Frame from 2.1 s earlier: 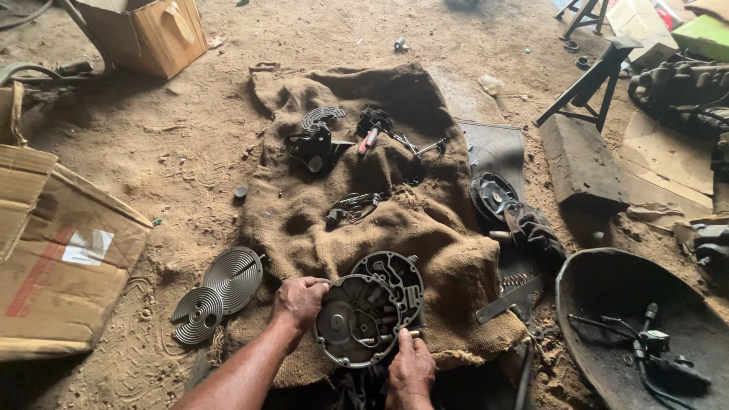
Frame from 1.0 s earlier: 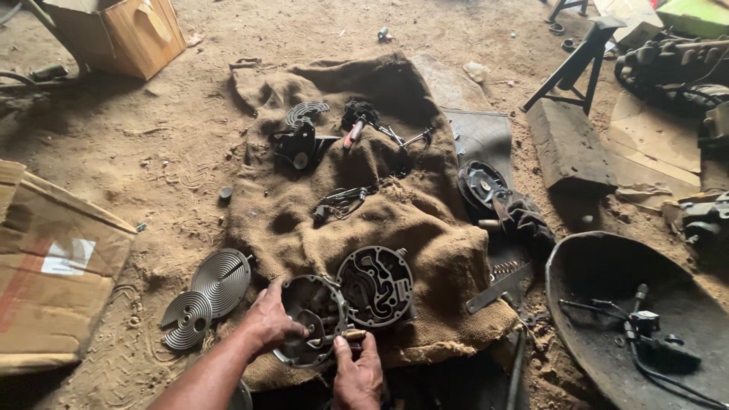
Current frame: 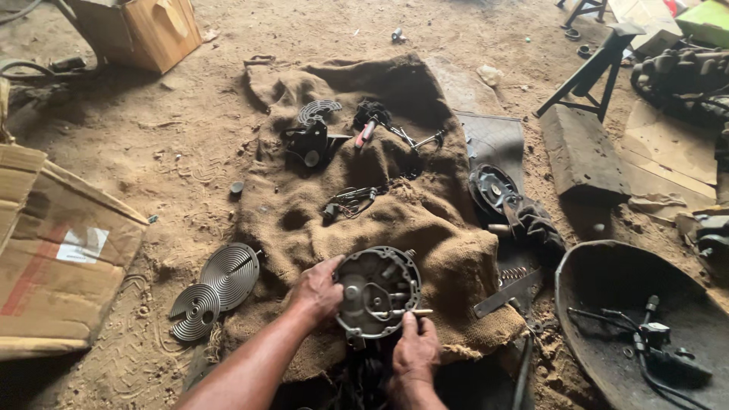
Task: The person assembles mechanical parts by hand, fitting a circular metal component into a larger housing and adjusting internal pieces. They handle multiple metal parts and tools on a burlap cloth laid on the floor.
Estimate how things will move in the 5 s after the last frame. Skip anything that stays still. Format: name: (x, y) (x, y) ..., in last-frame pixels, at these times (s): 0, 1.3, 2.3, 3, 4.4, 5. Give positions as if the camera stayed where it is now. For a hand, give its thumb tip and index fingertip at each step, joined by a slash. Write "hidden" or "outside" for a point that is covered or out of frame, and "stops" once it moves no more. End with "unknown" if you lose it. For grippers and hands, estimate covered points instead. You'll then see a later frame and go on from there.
left hand: (332, 291)/(336, 255) (345, 284)/(346, 253) (340, 296)/(339, 262) stops
right hand: (409, 315)/(404, 321) (412, 305)/(416, 305) (411, 306)/(415, 309) (410, 306)/(412, 312) (413, 307)/(418, 312) (419, 287)/(421, 279)

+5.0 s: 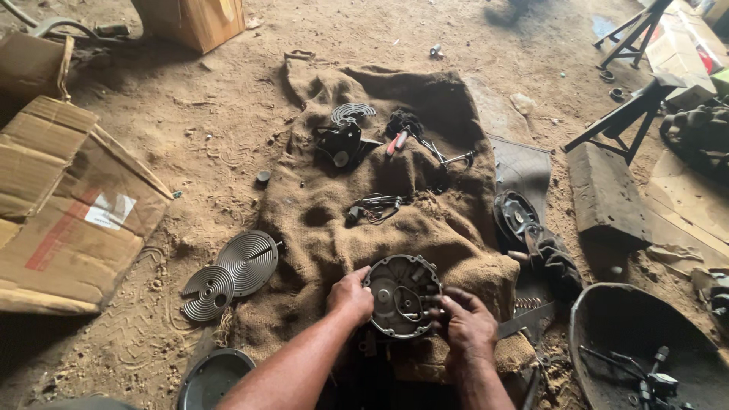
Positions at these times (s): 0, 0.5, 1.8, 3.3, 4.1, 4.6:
round metal housing with brass pipe: (403, 297) (394, 298) (379, 294) (388, 294) (324, 367) (339, 339)
left hand: (366, 293)/(364, 269) (368, 292)/(366, 269) (369, 292)/(365, 269) (366, 297)/(365, 267) (298, 330)/(309, 306) (366, 287)/(356, 284)
right hand: (447, 302)/(449, 294) (427, 307)/(425, 302) (408, 305)/(403, 304) (472, 292)/(462, 287) (443, 319)/(431, 308) (441, 294)/(436, 307)

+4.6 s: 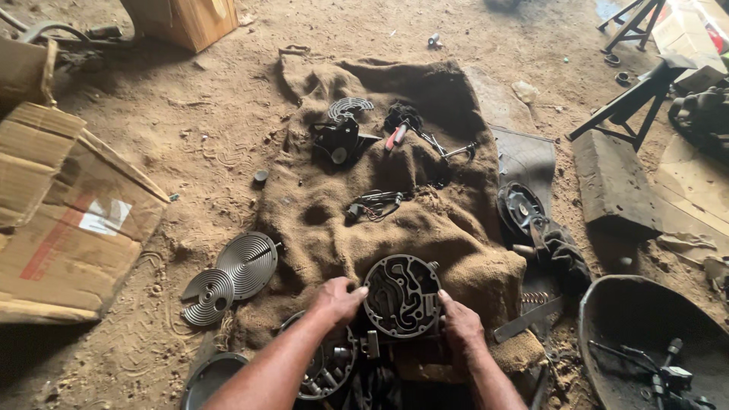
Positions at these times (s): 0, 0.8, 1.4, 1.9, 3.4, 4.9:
round metal housing with maze-like channels: (402, 296) (416, 229) (441, 282) (441, 278) (406, 297) (399, 294)
left hand: (364, 288)/(354, 284) (326, 217)/(361, 231) (400, 256)/(403, 235) (396, 246)/(410, 233) (361, 261)/(363, 283) (359, 265)/(364, 280)
right hand: (441, 293)/(436, 306) (538, 238)/(511, 270) (582, 235)/(536, 267) (557, 233)/(529, 261) (447, 272)/(436, 302) (443, 261)/(438, 271)

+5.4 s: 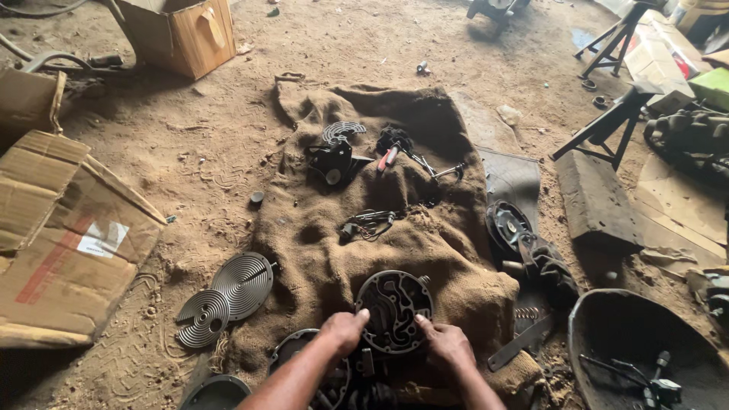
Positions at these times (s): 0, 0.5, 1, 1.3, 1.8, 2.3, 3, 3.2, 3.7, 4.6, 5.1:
round metal housing with brass pipe: (310, 369) (310, 369) (310, 389) (303, 392) (303, 401) (356, 394) (391, 346) (385, 345) (394, 340) (378, 349) (409, 336)
round metal housing with maze-like channels: (394, 311) (400, 312) (402, 319) (398, 319) (404, 321) (425, 328) stops
left hand: (367, 308)/(355, 323) (378, 312)/(380, 326) (322, 312)/(314, 313) (303, 349)/(295, 334) (305, 343)/(302, 336) (315, 288)/(315, 297) (333, 262)/(339, 265) (373, 309)/(332, 246) (348, 261)/(337, 261) (333, 283)/(332, 292) (287, 205)/(302, 212)
right hand: (419, 318)/(433, 328) (428, 303)/(455, 319) (428, 311)/(451, 333) (424, 309)/(444, 323) (435, 291)/(441, 297) (401, 317)/(381, 346) (421, 308)/(403, 317) (416, 306)/(401, 319) (420, 309)/(403, 323) (404, 332)/(393, 347) (420, 308)/(403, 319)

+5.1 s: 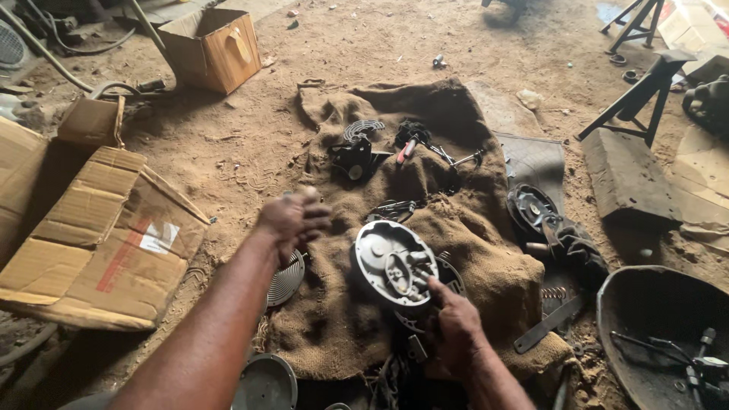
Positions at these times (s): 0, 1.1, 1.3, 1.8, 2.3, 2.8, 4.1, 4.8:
round metal housing with brass pipe: (396, 265) (480, 270) (461, 274) (402, 298) (428, 285) (392, 321) (416, 279) (433, 264)
round metal housing with maze-like channels: (439, 293) (418, 275) (407, 275) (369, 320) (370, 315) (370, 324) stops
left hand: (307, 192)/(321, 198) (404, 262)/(399, 267) (394, 256)/(393, 267) (348, 273)/(347, 292) (351, 263)/(357, 273) (363, 297)/(362, 295) (369, 242)/(378, 239) (386, 222)/(400, 231)
right hand: (432, 281)/(417, 291) (495, 298)/(485, 303) (483, 296)/(471, 299) (439, 306)/(436, 324) (466, 298)/(459, 304) (426, 330)/(426, 341) (457, 288)/(443, 300) (474, 273)/(458, 279)

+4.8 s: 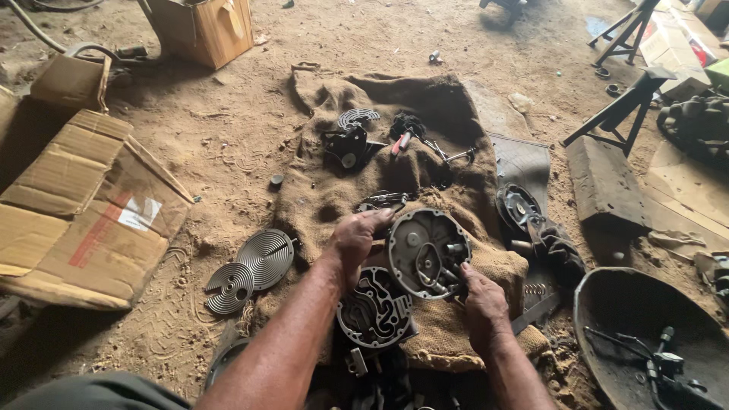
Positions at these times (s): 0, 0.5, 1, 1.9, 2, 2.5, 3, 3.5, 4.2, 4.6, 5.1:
round metal housing with brass pipe: (428, 253) (386, 293) (374, 303) (398, 236) (400, 237) (375, 297) (373, 302) stops
left hand: (385, 209)/(398, 218) (354, 268)/(355, 266) (341, 285)/(340, 282) (359, 215)/(362, 211) (360, 216)/(362, 212) (341, 279)/(338, 277) (338, 289)/(335, 289) (339, 292)/(334, 292) (343, 297)/(333, 293) stops
right hand: (467, 264)/(451, 269) (422, 289)/(417, 294) (408, 300)/(408, 297) (441, 238)/(434, 233) (443, 238)/(435, 234) (410, 286)/(411, 279) (405, 288)/(406, 282) (405, 287)/(406, 276) stops

